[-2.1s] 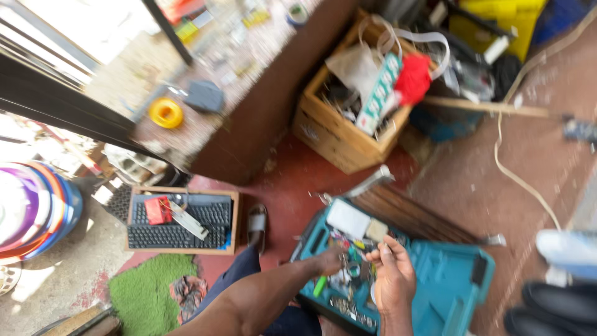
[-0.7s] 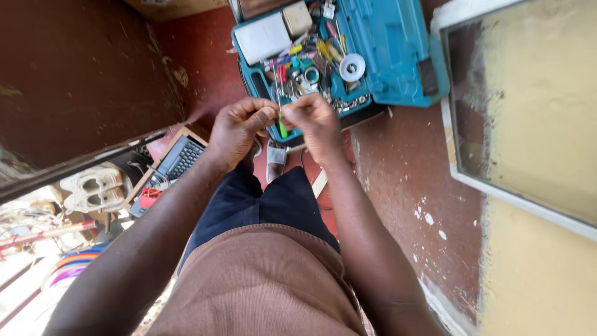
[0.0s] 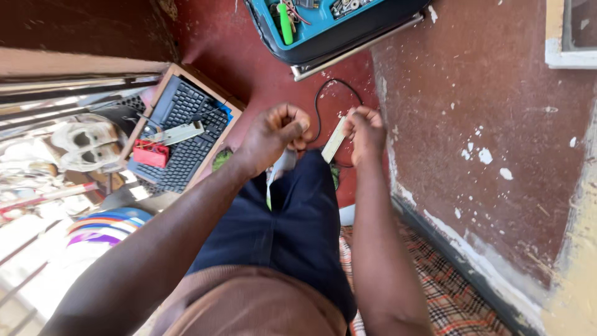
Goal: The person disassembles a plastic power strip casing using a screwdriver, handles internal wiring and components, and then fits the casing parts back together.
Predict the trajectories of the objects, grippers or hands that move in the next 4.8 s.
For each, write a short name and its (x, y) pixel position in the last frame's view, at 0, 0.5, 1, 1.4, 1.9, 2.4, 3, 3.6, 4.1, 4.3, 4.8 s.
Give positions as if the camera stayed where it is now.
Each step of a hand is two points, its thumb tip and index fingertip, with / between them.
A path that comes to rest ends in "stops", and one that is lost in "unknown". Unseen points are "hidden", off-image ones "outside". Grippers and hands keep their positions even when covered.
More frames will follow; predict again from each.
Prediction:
cream power strip: (335, 140) (321, 152) (288, 154) outside hidden hidden hidden hidden hidden hidden hidden
left hand: (305, 118)/(307, 121) (292, 128)/(293, 129) (242, 142)/(244, 143) (77, 57)/(89, 58) unknown
right hand: (353, 110)/(358, 108) (318, 157)/(323, 158) (282, 175)/(298, 168) (78, 52)/(119, 24) unknown

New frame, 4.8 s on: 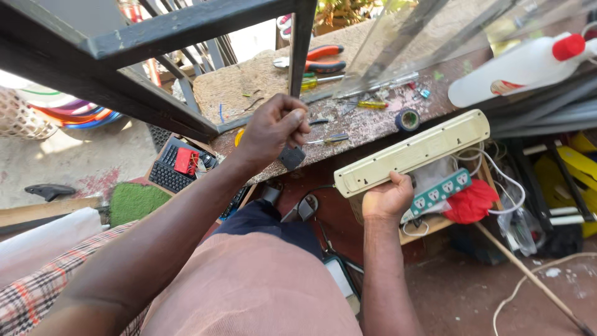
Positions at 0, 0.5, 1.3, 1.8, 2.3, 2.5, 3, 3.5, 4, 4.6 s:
cream power strip: (412, 152) (376, 156) (364, 165) (349, 176) (338, 159) (339, 156) (334, 158) (338, 159) (348, 150) (331, 165)
small yellow screwdriver with red cap: (368, 105) (368, 105) (368, 105) (368, 105) (368, 105) (368, 105) (368, 105) (368, 105) (368, 105) (365, 116)
left hand: (298, 113)/(302, 113) (276, 158)/(288, 156) (283, 172)/(291, 162) (270, 176)/(278, 164) (280, 187)/(285, 173) (290, 194)/(296, 181) (292, 183)/(295, 170) (279, 174)/(287, 160) (288, 186)/(295, 181) (288, 191)/(292, 188)
right hand: (395, 174)/(400, 153) (364, 174)/(371, 153) (350, 180)/(356, 161) (339, 188)/(345, 171) (331, 174)/(334, 167) (328, 174)/(331, 167) (352, 166)/(362, 164) (330, 167)/(340, 162) (332, 163)/(341, 159) (377, 119)/(384, 110)

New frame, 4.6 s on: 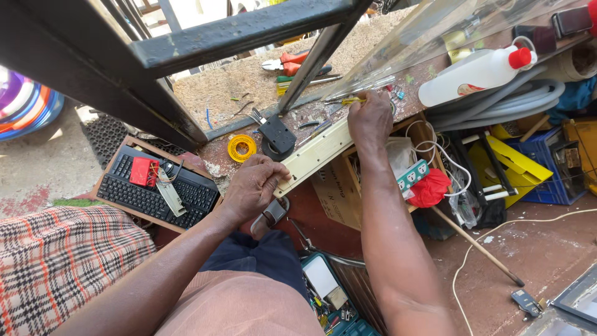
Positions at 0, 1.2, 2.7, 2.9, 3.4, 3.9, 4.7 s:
cream power strip: (323, 149) (323, 149) (320, 147) (323, 146) (346, 162) (385, 151) (342, 150)
small yellow screwdriver with red cap: (351, 100) (296, 184) (305, 201) hidden hidden hidden hidden
left hand: (280, 179)/(285, 175) (272, 172)/(275, 167) (274, 170)/(276, 166) (274, 172)/(277, 167) (269, 167)/(278, 157) (288, 154)/(296, 143) (282, 170)/(284, 155)
right hand: (358, 104)/(363, 95) (300, 185)/(304, 179) (323, 176)/(315, 184) (310, 164)/(306, 179) (326, 180)/(318, 193) (368, 165)/(350, 172) (320, 153)/(308, 168)

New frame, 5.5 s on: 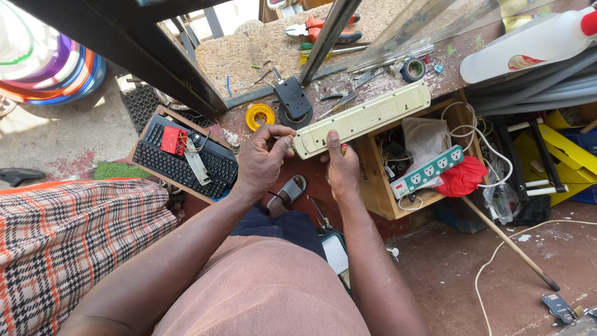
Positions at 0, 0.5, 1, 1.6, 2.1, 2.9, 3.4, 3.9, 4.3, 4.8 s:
cream power strip: (362, 119) (355, 121) (350, 126) (347, 135) stops
small yellow screwdriver with red cap: (342, 149) (343, 149) (350, 167) (311, 174) (308, 170) (315, 166) (305, 168) (294, 171) (297, 171) (304, 163)
left hand: (290, 139)/(292, 134) (292, 157)/(300, 143) (288, 179)/(306, 148) (275, 166)/(306, 156) (273, 163)/(307, 151) (273, 163)/(307, 151) (273, 162)/(307, 151) (275, 164)/(307, 153) (274, 158)/(306, 150) (273, 159)/(306, 151)
right hand: (332, 134)/(325, 150) (330, 134)/(329, 150) (364, 145)/(356, 148) (301, 173)/(312, 163) (297, 169)/(307, 162) (304, 157)/(323, 164) (297, 167)/(300, 157) (295, 173)/(299, 159) (298, 177)/(303, 157) (299, 168)/(308, 151)

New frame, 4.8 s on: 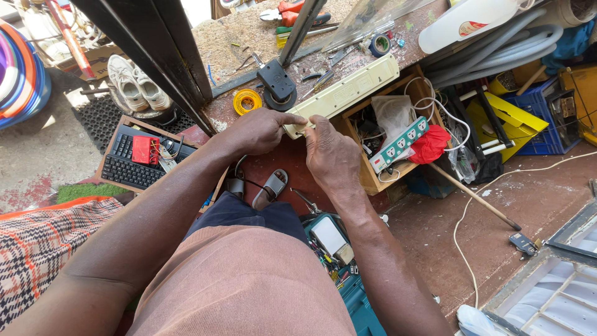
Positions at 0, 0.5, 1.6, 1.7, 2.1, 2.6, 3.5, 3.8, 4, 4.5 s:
cream power strip: (340, 95) (342, 96) (343, 96) (344, 95) (400, 120) (438, 156) (424, 134) (423, 150) (359, 175) (354, 188)
small yellow screwdriver with red cap: (309, 127) hidden (335, 167) (338, 169) (353, 180) (376, 198) (366, 178) hidden hidden hidden
left hand: (274, 131)/(305, 120) (276, 131)/(303, 119) (272, 132)/(304, 124) (274, 132)/(304, 123) (293, 148)/(306, 151) (341, 95)/(352, 87) (341, 67)/(342, 67) (347, 118)/(353, 148) (365, 108)/(374, 133) (342, 111)/(371, 125)
right hand: (304, 133)/(312, 114) (307, 140)/(302, 111) (349, 110)/(343, 119) (337, 95)/(335, 113) (367, 125)/(379, 122) (396, 145)/(418, 138) (392, 127)/(412, 125) (383, 144)/(410, 135) (362, 169)/(374, 154) (344, 181)/(379, 168)

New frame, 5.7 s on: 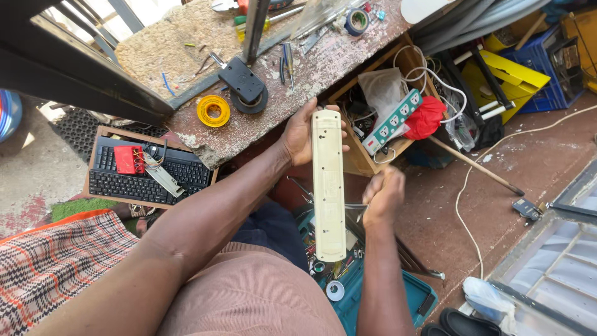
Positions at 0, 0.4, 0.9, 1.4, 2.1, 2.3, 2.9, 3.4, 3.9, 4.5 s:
cream power strip: (328, 185) (323, 183) (327, 181) (328, 182) (330, 183) (326, 184) (322, 188) (316, 185) (314, 181) (315, 180)
small yellow screwdriver with red cap: hidden (337, 109) (322, 113) (322, 112) (318, 111) (320, 112) hidden hidden (317, 112) hidden
right hand: (391, 169)/(380, 168) (356, 99)/(354, 91) (325, 107)/(329, 99) (320, 109)/(328, 99) (317, 114)/(315, 92) (318, 114)/(317, 94) (310, 116)/(309, 93) (317, 117)/(314, 100) (321, 112)/(321, 94) (314, 115)/(314, 96)

